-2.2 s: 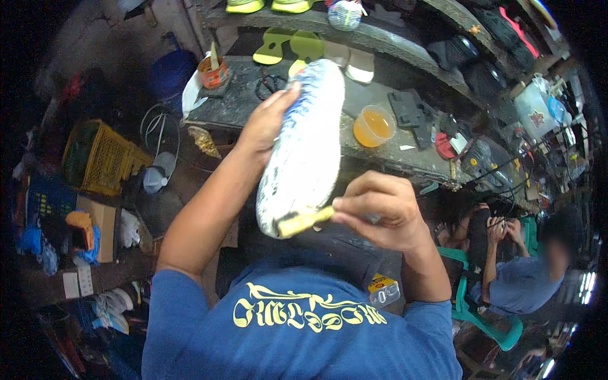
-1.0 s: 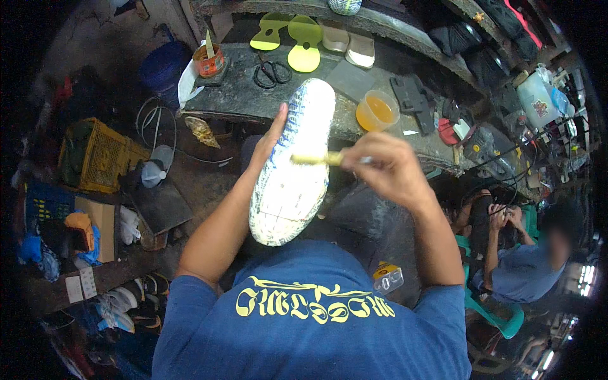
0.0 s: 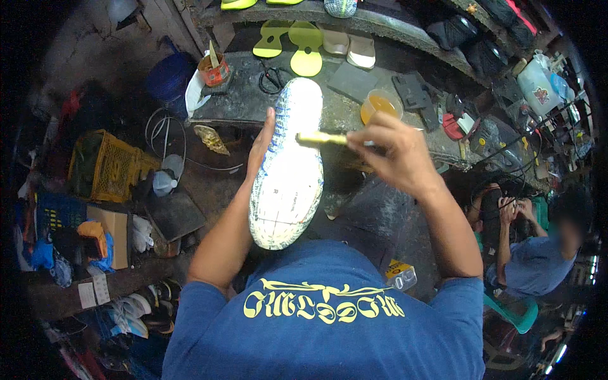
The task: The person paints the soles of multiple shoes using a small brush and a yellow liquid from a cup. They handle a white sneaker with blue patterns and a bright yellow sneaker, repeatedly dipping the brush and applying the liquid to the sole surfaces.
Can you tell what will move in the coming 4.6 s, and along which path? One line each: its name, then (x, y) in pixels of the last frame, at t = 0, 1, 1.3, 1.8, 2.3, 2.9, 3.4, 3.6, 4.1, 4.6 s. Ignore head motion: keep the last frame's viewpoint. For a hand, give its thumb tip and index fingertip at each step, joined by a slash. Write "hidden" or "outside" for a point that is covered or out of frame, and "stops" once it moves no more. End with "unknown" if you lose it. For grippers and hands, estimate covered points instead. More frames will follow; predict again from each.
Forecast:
white sneaker with blue pattern: (288, 165) (283, 177) (275, 177) (271, 182) (256, 146) (333, 111) (406, 16) (400, 17) (403, 14) (397, 12)
small yellow-coated toothbrush: (331, 139) (336, 120) (342, 108) (327, 135) (384, 98) (386, 101) stops
left hand: (269, 114)/(302, 125) (269, 122)/(295, 130) (256, 127)/(291, 133) (264, 132)/(290, 139) (250, 135)/(270, 131) (270, 140)/(305, 139) (281, 162)/(294, 163) (273, 164)/(285, 165) (282, 163)/(292, 164) (281, 164)/(291, 166)
right hand: (357, 150)/(352, 138) (355, 133)/(359, 128) (355, 117)/(358, 114) (352, 142)/(352, 136) (395, 103)/(397, 93) (400, 151)/(401, 124) (396, 25)/(423, 23) (390, 31)/(418, 24) (391, 25)/(415, 22) (386, 26)/(410, 22)

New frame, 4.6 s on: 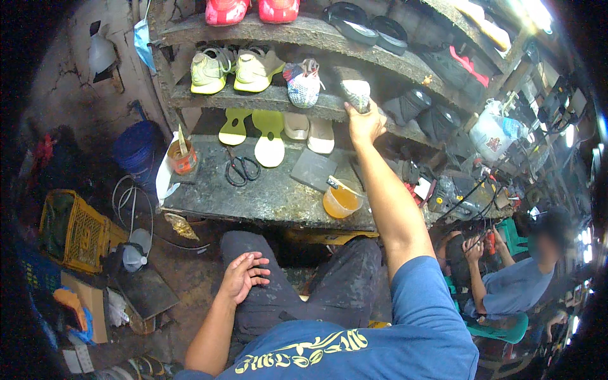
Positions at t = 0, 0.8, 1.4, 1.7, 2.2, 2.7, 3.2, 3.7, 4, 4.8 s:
white sneaker with blue pattern: (303, 85) (303, 85) (303, 78) (291, 76) (289, 79) (289, 79) (289, 79) (293, 78) (274, 101) (228, 267)
left hand: (250, 255)/(259, 255) (250, 256)/(258, 255) (221, 69)/(199, 46) (211, 75)/(194, 52) (324, 93)/(321, 83) (310, 85)/(309, 77) (325, 89)/(322, 85) (297, 93)/(286, 66) (258, 146)/(240, 118) (194, 265)/(209, 224)
right hand: (344, 107)/(366, 99) (343, 107)/(375, 97) (288, 91)/(327, 70) (277, 89)/(302, 71) (343, 112)/(377, 92) (340, 108)/(361, 96) (348, 106)/(371, 98) (354, 111)/(390, 99) (308, 193)/(310, 172) (418, 169)/(422, 166)

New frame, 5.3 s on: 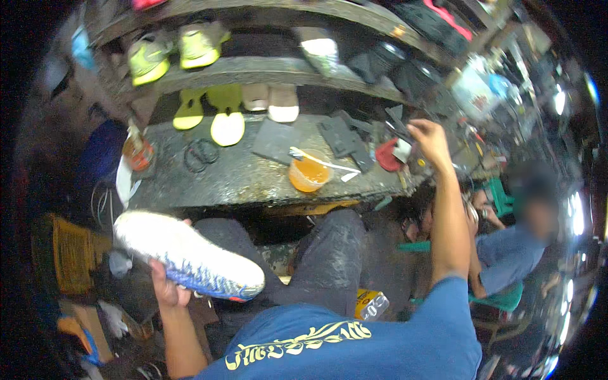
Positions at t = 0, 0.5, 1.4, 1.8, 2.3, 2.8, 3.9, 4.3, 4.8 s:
white sneaker with blue pattern: (190, 256) (169, 269) (188, 267) (202, 270) (235, 256) (248, 241) (269, 266) stops
small yellow-coated toothbrush: (323, 162) (323, 162) (313, 158) (331, 159) (325, 163) (324, 167) (296, 243) (298, 264) (301, 269)
left hand: (148, 262)/(169, 222) (137, 285)/(143, 235) (137, 277)/(159, 219) (159, 289)/(170, 221) (209, 263)/(223, 212) (256, 264)/(223, 198) (284, 277)/(253, 236) (282, 276)/(264, 251) (284, 289)/(270, 260)
right hand: (408, 128)/(411, 121) (271, 33)/(269, 29) (332, 162)/(333, 154) (351, 165)/(347, 159) (343, 174)/(345, 170) (343, 172)/(340, 174) (310, 255)/(311, 245) (313, 268)/(313, 260) (312, 270)/(313, 263)

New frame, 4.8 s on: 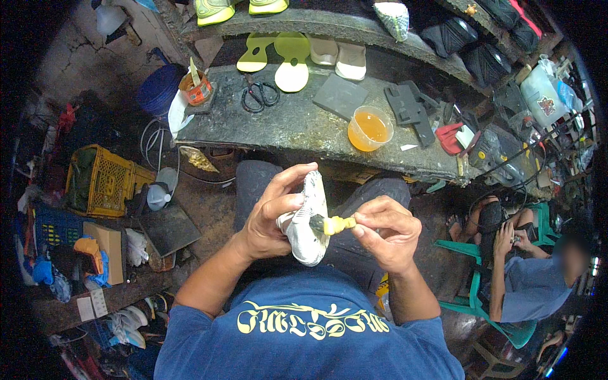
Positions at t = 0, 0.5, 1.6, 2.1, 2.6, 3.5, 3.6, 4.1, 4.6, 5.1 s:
white sneaker with blue pattern: (307, 218) (311, 222) (310, 204) (292, 198) (300, 217) (301, 232) (301, 231) (305, 203) (302, 207) (293, 209)
small yellow-coated toothbrush: (340, 224) (337, 239) (362, 221) (367, 216) (364, 221) (369, 223) (369, 222) (375, 192) (362, 187) (357, 192)
left hand: (315, 244)/(310, 202) (321, 246)/(313, 200) (313, 227)/(316, 185) (283, 230)/(310, 182) (278, 257)/(307, 191) (282, 281)/(318, 198) (282, 281)/(320, 197) (306, 248)/(321, 153) (307, 254)/(316, 158) (307, 245)/(313, 153)
right hand: (352, 229)/(355, 220) (339, 230)/(346, 216) (368, 228)/(376, 216) (379, 224)/(386, 210) (378, 224)/(385, 212) (378, 223)/(389, 209) (379, 221)/(390, 207) (384, 201)/(395, 190) (376, 194)/(388, 185) (372, 190)/(381, 180)

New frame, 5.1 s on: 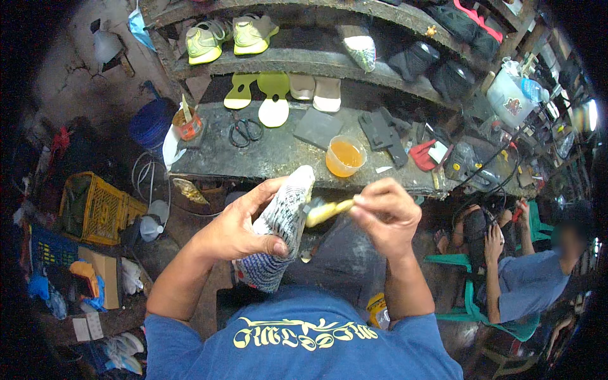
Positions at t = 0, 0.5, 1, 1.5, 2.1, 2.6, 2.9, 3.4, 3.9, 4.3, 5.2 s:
white sneaker with blue pattern: (277, 228) (259, 207) (229, 180) (223, 169) (249, 143) (264, 180) (274, 177) (329, 188) (371, 191) (371, 185) (421, 227)
small yellow-coated toothbrush: (332, 210) (307, 204) (354, 155) (340, 154) (348, 145) (359, 159) (363, 151) (406, 158) (474, 192) (473, 203) (513, 223)
left hand: (291, 257)/(293, 180) (235, 185)/(272, 168) (202, 183)/(220, 175) (233, 152)/(243, 151) (255, 144)/(264, 140) (252, 162)/(261, 146) (268, 156)/(279, 140) (328, 163)/(344, 149) (357, 162)/(375, 143) (351, 153)/(370, 135) (427, 205)/(443, 167)
right hand: (345, 207)/(351, 198) (331, 198)/(334, 191) (373, 154)/(377, 152) (360, 164)/(361, 162) (362, 158)/(364, 158) (373, 165)/(372, 167) (373, 163)/(372, 166) (418, 179)/(422, 174) (474, 221)/(480, 211) (476, 234)/(486, 223) (510, 252)/(518, 245)

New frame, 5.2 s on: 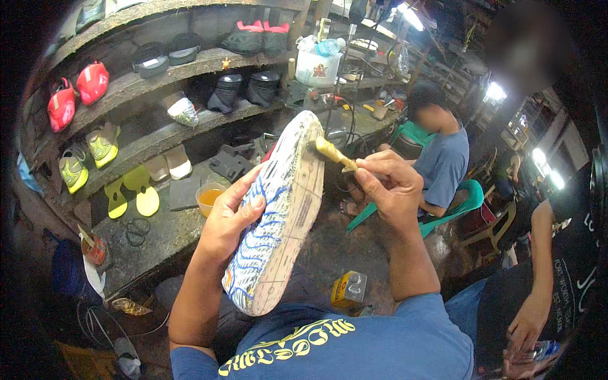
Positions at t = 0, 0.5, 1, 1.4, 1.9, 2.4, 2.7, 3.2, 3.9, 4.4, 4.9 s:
white sneaker with blue pattern: (275, 214) (285, 217) (286, 225) (287, 226) (286, 231) (283, 232) (283, 232) (279, 233) (274, 233) (265, 231) (268, 234)
small yellow-coated toothbrush: (339, 157) (343, 154) (346, 156) (340, 170) (349, 160) (337, 176) (333, 180) (329, 187) (325, 192) (309, 215) (329, 159)
left hand: (262, 199)/(264, 166) (276, 214)/(273, 177) (279, 231)/(274, 186) (282, 231)/(277, 189) (278, 236)/(274, 193) (279, 229)/(276, 191) (278, 227)/(275, 190) (278, 225)/(277, 191) (275, 223)/(275, 191) (266, 220)/(262, 189) (257, 220)/(258, 189)
right hand: (356, 174)/(357, 165) (361, 170)/(364, 161) (360, 174)/(364, 165) (354, 185)/(358, 176) (364, 177)/(367, 168) (352, 188)/(355, 178) (350, 192)/(352, 181) (346, 196)/(348, 188) (342, 199)/(344, 190) (331, 209)/(333, 203) (344, 175)/(346, 169)

